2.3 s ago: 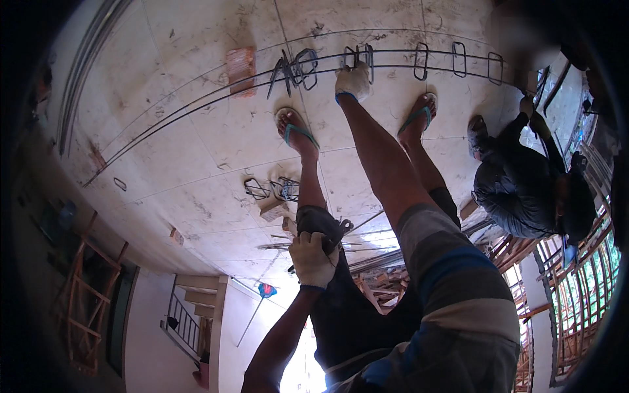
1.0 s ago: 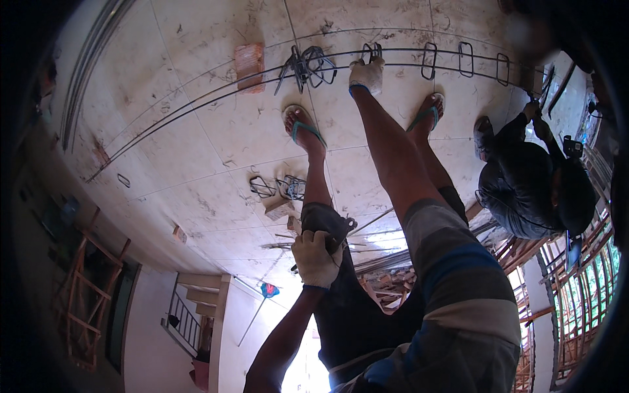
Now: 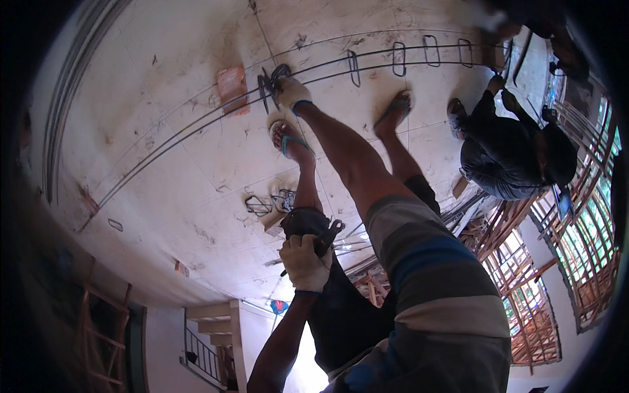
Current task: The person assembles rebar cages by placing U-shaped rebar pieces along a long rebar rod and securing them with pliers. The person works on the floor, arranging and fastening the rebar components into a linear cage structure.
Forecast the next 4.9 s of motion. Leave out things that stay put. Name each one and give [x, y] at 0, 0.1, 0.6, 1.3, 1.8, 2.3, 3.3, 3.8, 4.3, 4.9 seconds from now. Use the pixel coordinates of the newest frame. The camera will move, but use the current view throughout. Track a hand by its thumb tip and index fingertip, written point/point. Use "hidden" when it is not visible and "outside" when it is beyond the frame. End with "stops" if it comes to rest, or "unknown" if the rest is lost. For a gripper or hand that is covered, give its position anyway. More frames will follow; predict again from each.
long-handled pliers: [324, 241] [321, 240] [316, 237] [198, 165] [192, 144] [192, 144] [186, 148] [194, 146] [213, 187] [237, 176]
rectangular rebar stirrup: [280, 79] [277, 81] [288, 86] [295, 85] [295, 84] [293, 82] [274, 84] [294, 76] [301, 75] [288, 76]
rectangular rebar stirrup: [277, 83] [275, 83] [284, 86] [284, 86] [283, 85] [283, 84] [267, 89] [285, 82] [287, 85] [266, 90]
rectangular rebar stirrup: [271, 87] [269, 88] [274, 88] [274, 88] [271, 89] [271, 87] [174, 134] [195, 112] stops
rectangular rebar stirrup: [268, 89] [267, 90] [270, 89] [270, 89] [268, 90] [271, 87] [191, 130] [205, 111] [187, 116] [187, 116]
rectangular rebar stirrup: [265, 91] [264, 92] [265, 90] [265, 90] [265, 91] [269, 88] [190, 131] [203, 124] [189, 121] [189, 121]
rectangular rebar stirrup: [262, 94] [262, 94] [262, 94] [262, 94] [264, 93] [266, 90] [187, 132] [199, 128] [182, 126] [182, 126]
pair of long rebar rods: [258, 95] [258, 95] [258, 95] [258, 95] [262, 97] [264, 96] [262, 98] [275, 93] [257, 94] [257, 94]
left hand: [326, 247]/[314, 239] [323, 248]/[311, 240] [320, 245]/[308, 238] [191, 155]/[197, 155] [183, 142]/[186, 129] [180, 142]/[182, 130] [176, 149]/[178, 140] [181, 147]/[189, 138] [197, 172]/[210, 175] [227, 160]/[237, 165]
right hand: [277, 92]/[278, 84] [274, 94]/[277, 89] [293, 104]/[298, 93] [265, 115]/[281, 106] [274, 109]/[297, 95] [267, 107]/[286, 95] [201, 146]/[208, 128] [283, 96]/[298, 89] [307, 84]/[317, 86] [270, 97]/[273, 87]

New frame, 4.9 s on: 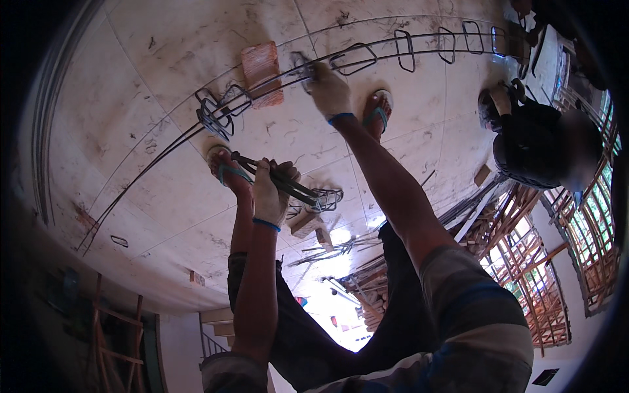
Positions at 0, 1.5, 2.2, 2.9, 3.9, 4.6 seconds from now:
long-handled pliers: [275, 180] [225, 137] [227, 138] [224, 140] [215, 145] [216, 142]
rectangular rebar stirrup: [308, 72] [283, 71] stops
rectangular rebar stirrup: [302, 72] [284, 78] [297, 80] [259, 91] [243, 100] [246, 92]
left hand: [261, 160]/[275, 166] [205, 127]/[221, 128] [198, 132]/[217, 131] [194, 140]/[213, 135] [195, 135]/[209, 138] [192, 138]/[208, 137]
right hand: [311, 82]/[314, 69] [283, 92]/[289, 91] [295, 104]/[305, 95] [267, 117]/[264, 99] [292, 97]/[268, 93] [297, 96]/[264, 91]

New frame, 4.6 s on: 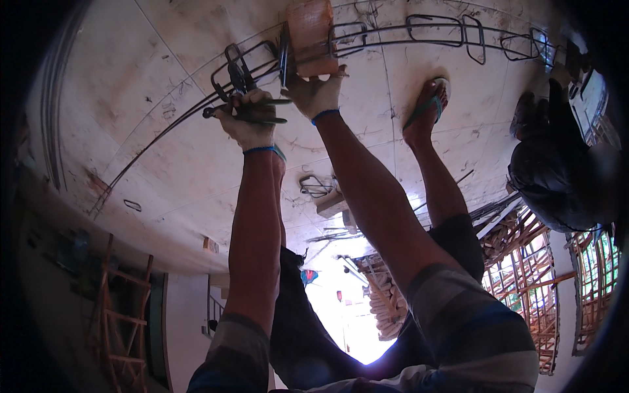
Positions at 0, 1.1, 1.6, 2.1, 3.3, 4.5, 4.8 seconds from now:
long-handled pliers: [246, 111] [308, 185] [311, 158] [313, 155] [315, 152] [310, 156] [316, 145]
rectangular rebar stirrup: [434, 30] [434, 30] [434, 30] [434, 30] [438, 21] [424, 18] [424, 18]
pair of long rebar rods: [340, 43] [355, 41] stops
left hand: [217, 105]/[236, 104] [278, 151]/[298, 160] [295, 131]/[313, 142] [298, 127]/[315, 141] [304, 126]/[319, 137] [296, 131]/[309, 142] [307, 125]/[319, 132]
right hand: [346, 67]/[307, 57] [337, 50]/[339, 31] [342, 40]/[349, 34] [358, 74]/[361, 63] [437, 48]/[446, 34] [430, 74]/[433, 65] [361, 117]/[359, 106]

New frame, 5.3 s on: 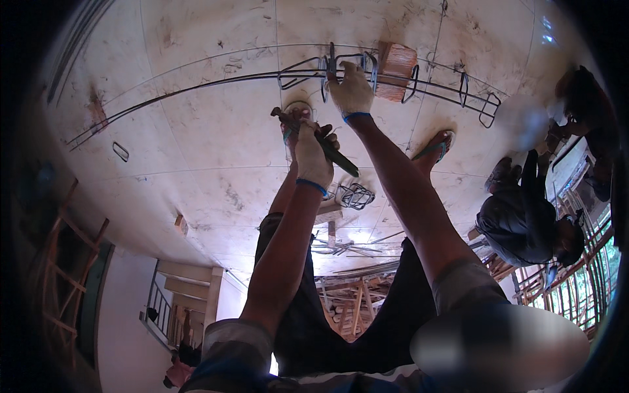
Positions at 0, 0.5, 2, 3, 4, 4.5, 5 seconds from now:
long-handled pliers: [316, 141] [284, 137] [234, 157] [219, 159] [217, 159] [205, 157] [195, 156]
rectangular rebar stirrup: [332, 67] [275, 70] [285, 67] [196, 77] [256, 76] [264, 71] [250, 72]
rectangular rebar stirrup: [327, 75] [270, 73] [281, 67] [193, 86] [198, 86] [198, 86] [205, 76]
rectangular rebar stirrup: [324, 79] [265, 76] [276, 69] [189, 90] [194, 83] [194, 83] [200, 77]
rectangular rebar stirrup: [300, 73] [300, 73] [271, 73] [183, 89] [184, 85] [184, 85] [194, 80]
left hand: [306, 119]/[316, 125] [270, 116]/[286, 111] [224, 135]/[232, 143] [208, 143]/[219, 146] [207, 143]/[215, 149] [195, 142]/[204, 147] [184, 144]/[197, 143]
right hand: [330, 79]/[344, 68] [299, 85]/[303, 73] [270, 75]/[285, 73] [204, 94]/[213, 84] [221, 106]/[231, 97] [267, 85]/[276, 65] [196, 90]/[205, 87]

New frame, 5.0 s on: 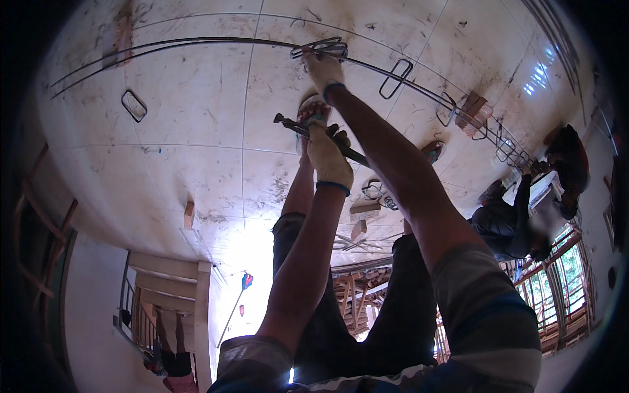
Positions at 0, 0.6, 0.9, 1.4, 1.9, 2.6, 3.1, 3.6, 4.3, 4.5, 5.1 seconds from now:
long-handled pliers: [322, 139] [317, 137] [326, 139] [320, 137] [277, 147] [268, 146] [260, 145] [238, 143] [240, 141] [239, 142] [226, 137]
rectangular rebar stirrup: [327, 49] [319, 56] [340, 57] [323, 66] [329, 63] [286, 46] [314, 52] stops
rectangular rebar stirrup: [322, 47] [315, 54] [333, 55] [317, 64] [320, 63] [235, 46] [235, 46] [238, 55] [242, 43] [236, 53] [237, 51]
rectangular rebar stirrup: [313, 47] [239, 38] [239, 38] [239, 38] [239, 38] [239, 38] [239, 38] [239, 38] [239, 38] [239, 38] [152, 31]
left hand: [312, 119]/[326, 123] [300, 116]/[319, 119] [314, 118]/[329, 123] [306, 115]/[323, 121] [277, 123]/[280, 130] [262, 119]/[267, 126] [255, 121]/[261, 128] [226, 121]/[238, 126] [231, 121]/[241, 124] [227, 119]/[239, 124] [247, 117]/[263, 109]
right hand: [305, 58]/[310, 59] [314, 85]/[312, 77] [324, 83]/[321, 78] [318, 99]/[313, 91] [313, 96]/[315, 93] [288, 66]/[290, 63] [273, 75]/[281, 66] [239, 65]/[245, 63] [237, 54]/[242, 45] [234, 65]/[240, 56] [145, 43]/[160, 24]

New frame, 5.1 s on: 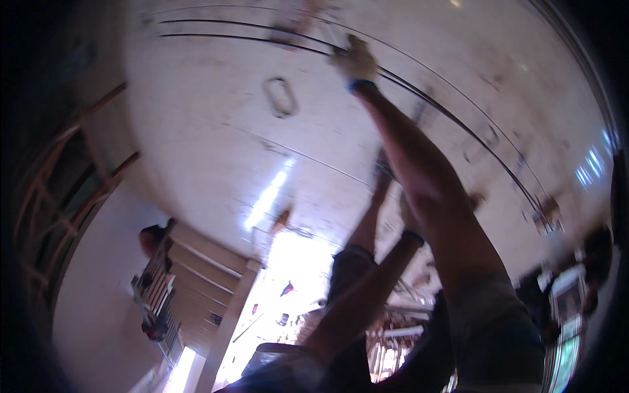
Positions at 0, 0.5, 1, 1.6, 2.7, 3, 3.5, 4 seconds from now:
long-handled pliers: [393, 187] [381, 178] [383, 179] [360, 222] [211, 300] [225, 289] [396, 351] [413, 344]
rectangular rebar stirrup: [336, 39] [364, 67] [359, 71] [354, 74] stops
left hand: [417, 178]/[426, 174] [395, 180]/[405, 175] [398, 184]/[407, 178] [354, 202]/[365, 208] [225, 295]/[224, 296] [247, 285]/[245, 282] [396, 357]/[386, 352] [414, 348]/[404, 353]
right hand: [331, 49]/[349, 37] [345, 86]/[359, 87] [343, 91]/[353, 91] [461, 263]/[464, 264] [413, 321]/[414, 316] [380, 318]/[379, 314] [380, 307]/[379, 303] [450, 268]/[449, 266]

